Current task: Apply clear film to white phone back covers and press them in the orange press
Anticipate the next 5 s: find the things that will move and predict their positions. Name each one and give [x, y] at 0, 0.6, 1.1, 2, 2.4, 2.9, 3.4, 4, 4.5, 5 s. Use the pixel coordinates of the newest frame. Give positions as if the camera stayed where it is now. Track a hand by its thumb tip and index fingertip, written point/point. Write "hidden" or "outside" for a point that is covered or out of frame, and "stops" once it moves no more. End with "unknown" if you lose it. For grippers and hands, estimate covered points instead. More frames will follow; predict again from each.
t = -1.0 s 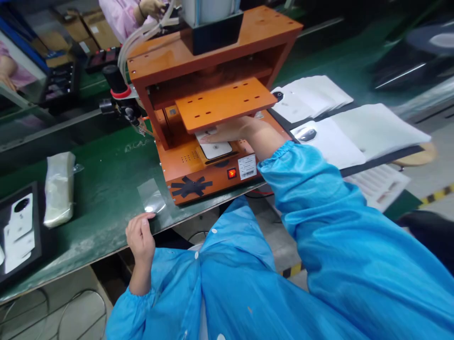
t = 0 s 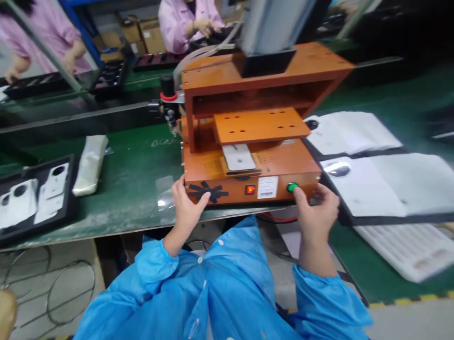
white phone back cover: [55, 179] [55, 179] [55, 179] [55, 179] [55, 179] [62, 188] [89, 198] [136, 214] [132, 217] [144, 214]
clear film backing sheet: [165, 194] [165, 194] [160, 195] [160, 199] [163, 203] [151, 200] stops
small clear film piece: hidden hidden hidden hidden [172, 213] [170, 225] [167, 208] [148, 219] [139, 217] [145, 199]
left hand: [206, 195]/[185, 177] [155, 195]/[157, 188] [162, 205]/[162, 203] [164, 205]/[165, 208] [176, 215]/[168, 191] [67, 187]/[54, 192] unknown
right hand: [295, 188]/[311, 184] [202, 231]/[195, 232] [163, 204]/[159, 199] [162, 205]/[163, 207] [169, 210]/[168, 212] [174, 226]/[174, 229] [169, 216]/[171, 219] [154, 217]/[152, 220] [132, 218]/[148, 218] [148, 195]/[152, 201]

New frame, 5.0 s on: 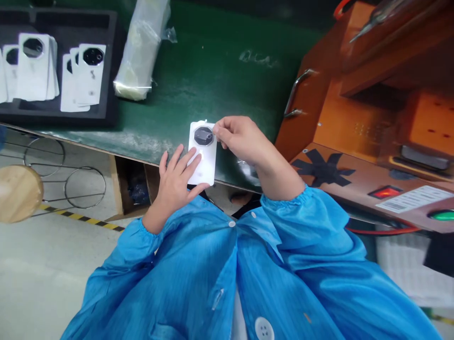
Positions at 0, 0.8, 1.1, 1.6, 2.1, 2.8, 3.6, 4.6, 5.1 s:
white phone back cover: [426, 159] [426, 159] [426, 159] [426, 159] [426, 159] [426, 159] [426, 159] [426, 159] outside
white phone back cover: [202, 153] [202, 153] [202, 152] [202, 152] [156, 129] [151, 131] [149, 130] [382, 235] outside
clear film backing sheet: [248, 170] [248, 170] [248, 170] [225, 157] [203, 145] [222, 134] [234, 139] [252, 140] [252, 140]
left hand: [209, 185]/[203, 157] [210, 185]/[203, 157] [210, 185]/[201, 157] [209, 184]/[200, 157] [167, 152]/[165, 132] [217, 159]/[212, 144] [154, 174]/[155, 147] [404, 167]/[403, 127] outside
right hand: [212, 129]/[216, 139] [211, 130]/[214, 137] [213, 130]/[212, 138] [216, 130]/[213, 130] [218, 184]/[210, 169] [225, 172]/[215, 154] [218, 180]/[216, 160] [417, 262]/[373, 262] outside

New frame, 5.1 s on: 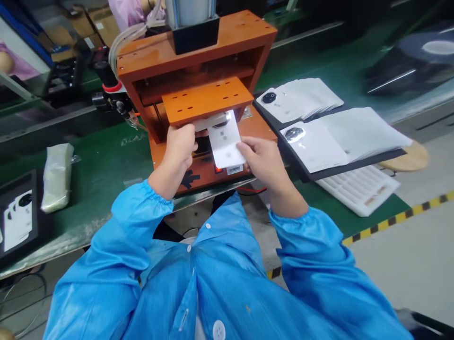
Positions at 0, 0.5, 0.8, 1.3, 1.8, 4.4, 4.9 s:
white phone back cover: [206, 124] [205, 175] [200, 216] [207, 211] [195, 196] hidden hidden
white phone back cover: [226, 140] [202, 131] [205, 136] [201, 137] [216, 152] stops
white phone back cover: [23, 213] [23, 213] [23, 213] [23, 213] hidden [9, 218] [107, 207]
left hand: [202, 119]/[199, 116] [196, 184]/[191, 192] [186, 224]/[183, 233] [190, 219]/[190, 225] [182, 203]/[178, 211] [9, 211]/outside [103, 218]/[98, 214]
right hand: [236, 143]/[230, 149] [214, 130]/[220, 137] [208, 129]/[212, 124] [207, 127]/[209, 116] [263, 173]/[253, 155] [177, 228]/[173, 231] [162, 224]/[160, 225]

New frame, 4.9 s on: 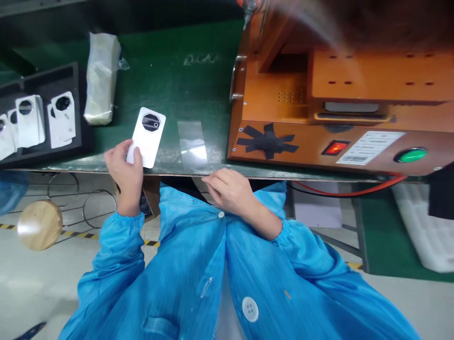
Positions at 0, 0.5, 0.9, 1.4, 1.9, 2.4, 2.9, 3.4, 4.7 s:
white phone back cover: [146, 138] [150, 143] [150, 143] [150, 143] [152, 144] [171, 156] stops
small clear film piece: hidden hidden hidden [194, 164] [183, 152] [163, 142] stops
left hand: [140, 149]/[134, 142] [192, 158]/[191, 147] [188, 153]/[191, 155] [202, 168]/[196, 152] [152, 171]/[154, 152] [184, 181]/[182, 168] [181, 179]/[181, 168] [181, 179]/[179, 168] [177, 180]/[178, 168]
right hand: [208, 182]/[202, 181] [196, 148]/[190, 148] [192, 154]/[192, 158] [201, 164]/[202, 168] [181, 140]/[191, 145] [167, 132]/[170, 139] [166, 135]/[170, 141] [167, 135]/[169, 141] [171, 138]/[168, 133]

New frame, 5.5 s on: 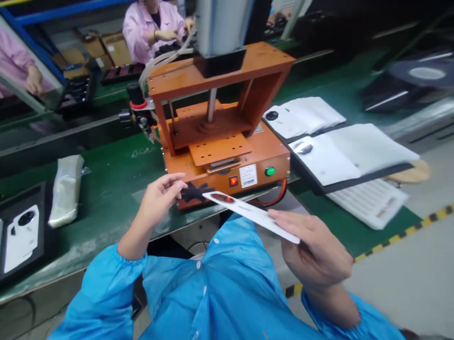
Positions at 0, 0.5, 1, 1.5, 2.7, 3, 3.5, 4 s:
white phone back cover: [222, 162] [222, 162] [218, 146] [196, 186] [147, 220] [198, 240] [216, 233] [205, 211]
white phone back cover: [250, 215] [291, 202] [275, 186] [232, 147] [216, 151] [216, 149] [216, 145] [225, 168]
left hand: [185, 184]/[184, 178] [213, 170]/[197, 172] [219, 136]/[209, 140] [192, 191]/[189, 191] [143, 227]/[144, 226] [187, 242]/[187, 250] [207, 240]/[205, 246] [200, 218]/[197, 225]
right hand: [278, 228]/[273, 222] [308, 224]/[304, 223] [295, 205]/[279, 200] [248, 156]/[234, 156] [208, 145]/[209, 133] [225, 156]/[220, 154] [226, 167]/[210, 160] [277, 184]/[270, 169]

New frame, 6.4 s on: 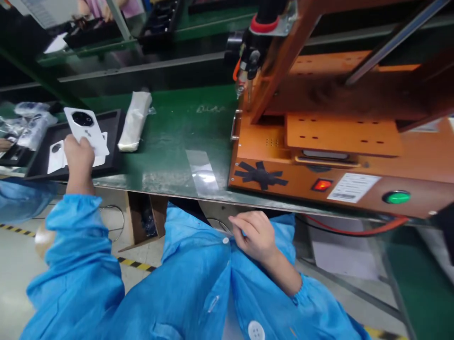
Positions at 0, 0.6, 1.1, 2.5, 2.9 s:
white phone back cover: [87, 131] [158, 168] [160, 171] [163, 175] [179, 183]
small clear film piece: hidden hidden hidden [190, 165] [172, 173]
left hand: [100, 136]/[97, 136] [191, 169]/[190, 158] [198, 164]/[197, 164] [170, 197]/[166, 179] [181, 201]/[183, 193]
right hand: [234, 220]/[226, 218] [217, 197]/[212, 197] [198, 158]/[196, 159] [192, 163]/[196, 168] [179, 167]/[180, 172]

